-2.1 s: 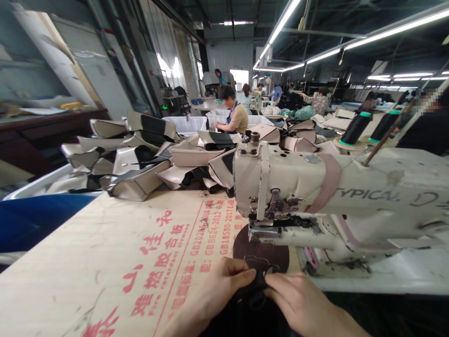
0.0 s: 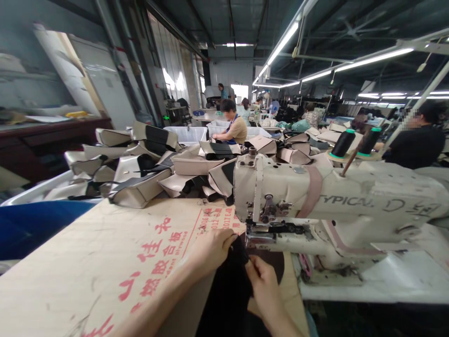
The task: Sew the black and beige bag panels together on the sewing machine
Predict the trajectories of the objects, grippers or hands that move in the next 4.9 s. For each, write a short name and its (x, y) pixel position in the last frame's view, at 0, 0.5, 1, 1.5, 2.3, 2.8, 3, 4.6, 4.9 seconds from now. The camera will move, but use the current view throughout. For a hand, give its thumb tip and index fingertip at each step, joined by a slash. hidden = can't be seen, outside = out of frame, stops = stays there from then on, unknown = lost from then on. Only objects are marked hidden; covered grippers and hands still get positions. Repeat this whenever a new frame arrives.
black and beige bag: (214, 295) (218, 271) (198, 273) (189, 282) (192, 269) (190, 271) (190, 272) (191, 279) (191, 278)
left hand: (235, 237)/(231, 249) (236, 225)/(236, 229) (237, 232)/(241, 233) (254, 234)/(240, 232) (243, 228)/(239, 230) stops
right hand: (248, 260)/(241, 266) (247, 242)/(241, 252) (247, 242)/(241, 248) (247, 248)/(242, 245) (250, 236)/(242, 244) (250, 237)/(242, 245) (249, 237)/(243, 245) (249, 235)/(244, 244) (249, 237)/(244, 250)

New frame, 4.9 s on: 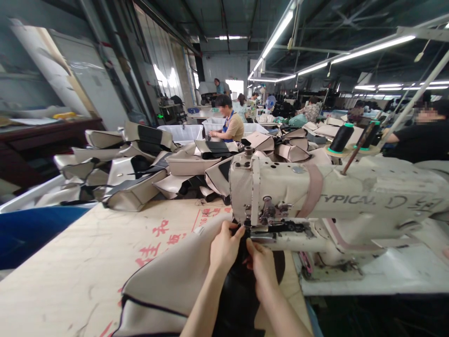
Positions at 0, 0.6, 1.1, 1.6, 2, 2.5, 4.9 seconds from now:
black and beige bag: (189, 284) (191, 282) (193, 284) (192, 279) (196, 274) (196, 279) (193, 296)
left hand: (240, 228)/(237, 230) (241, 226)/(237, 229) (242, 228)/(236, 231) (241, 228)/(237, 229) (233, 224)/(234, 224) (236, 225)/(236, 224) (205, 303)/(198, 287)
right hand: (248, 239)/(243, 252) (385, 259)/(390, 240) (392, 260)/(392, 244) (249, 244)/(251, 261) (248, 238)/(248, 254) (250, 246)/(247, 260) (262, 269)/(261, 247)

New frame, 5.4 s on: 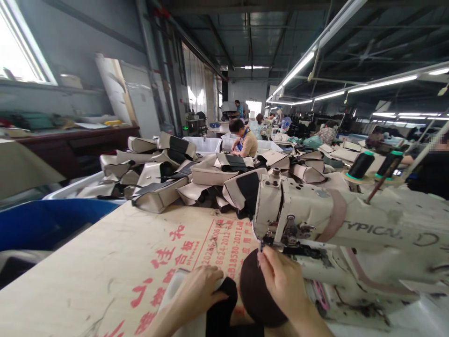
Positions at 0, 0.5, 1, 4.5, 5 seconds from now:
black and beige bag: (203, 309) (188, 322) (203, 272) hidden hidden
left hand: (223, 292)/(218, 287) (201, 310)/(197, 309) (234, 227)/(230, 221) unknown
right hand: (262, 259)/(259, 251) (237, 294)/(231, 292) (256, 243)/(252, 237) unknown

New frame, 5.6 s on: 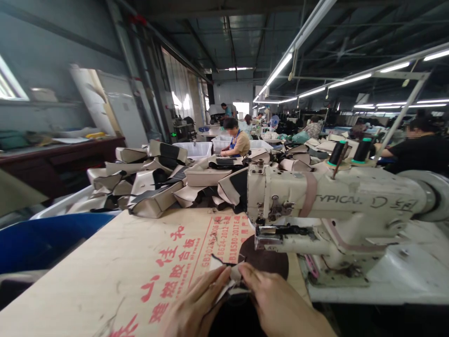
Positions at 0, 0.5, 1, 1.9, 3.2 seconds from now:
black and beige bag with buckle: (232, 307) (250, 280) (250, 277) (263, 284) (258, 291)
left hand: (218, 301)/(231, 273) (248, 254)/(251, 247) (236, 226)/(233, 217) (256, 265)/(260, 263) (243, 270)/(259, 258)
right hand: (257, 298)/(236, 268) (269, 284)/(256, 274) (270, 284)/(256, 274) (271, 262)/(262, 260) (268, 263)/(260, 263)

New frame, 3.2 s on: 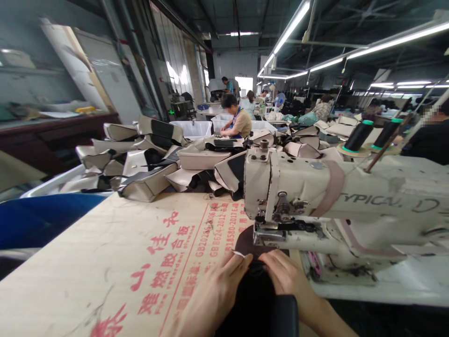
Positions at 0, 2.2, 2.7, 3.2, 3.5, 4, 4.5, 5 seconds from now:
black and beige bag with buckle: (254, 304) (197, 279) (199, 273) (196, 264) (197, 266) (197, 280) (198, 278) (210, 275)
left hand: (237, 276)/(256, 261) (254, 248)/(248, 239) (255, 227)/(247, 228) (251, 224)/(246, 227) stops

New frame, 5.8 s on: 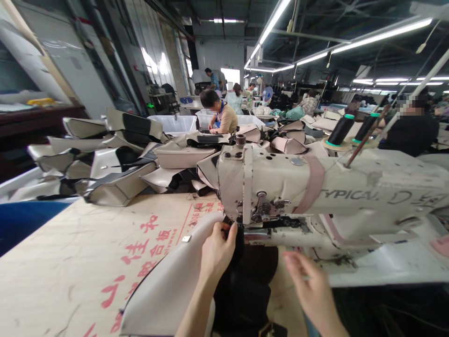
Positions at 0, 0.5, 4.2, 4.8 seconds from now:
black and beige bag with buckle: (191, 283) (191, 278) (165, 306) (158, 323)
left hand: (235, 226)/(230, 233) (233, 221)/(230, 224) (194, 289)/(188, 280) (181, 294)/(177, 287)
right hand: (293, 261)/(290, 255) (242, 239)/(243, 257) (260, 285)/(257, 257) (255, 268)/(251, 250)

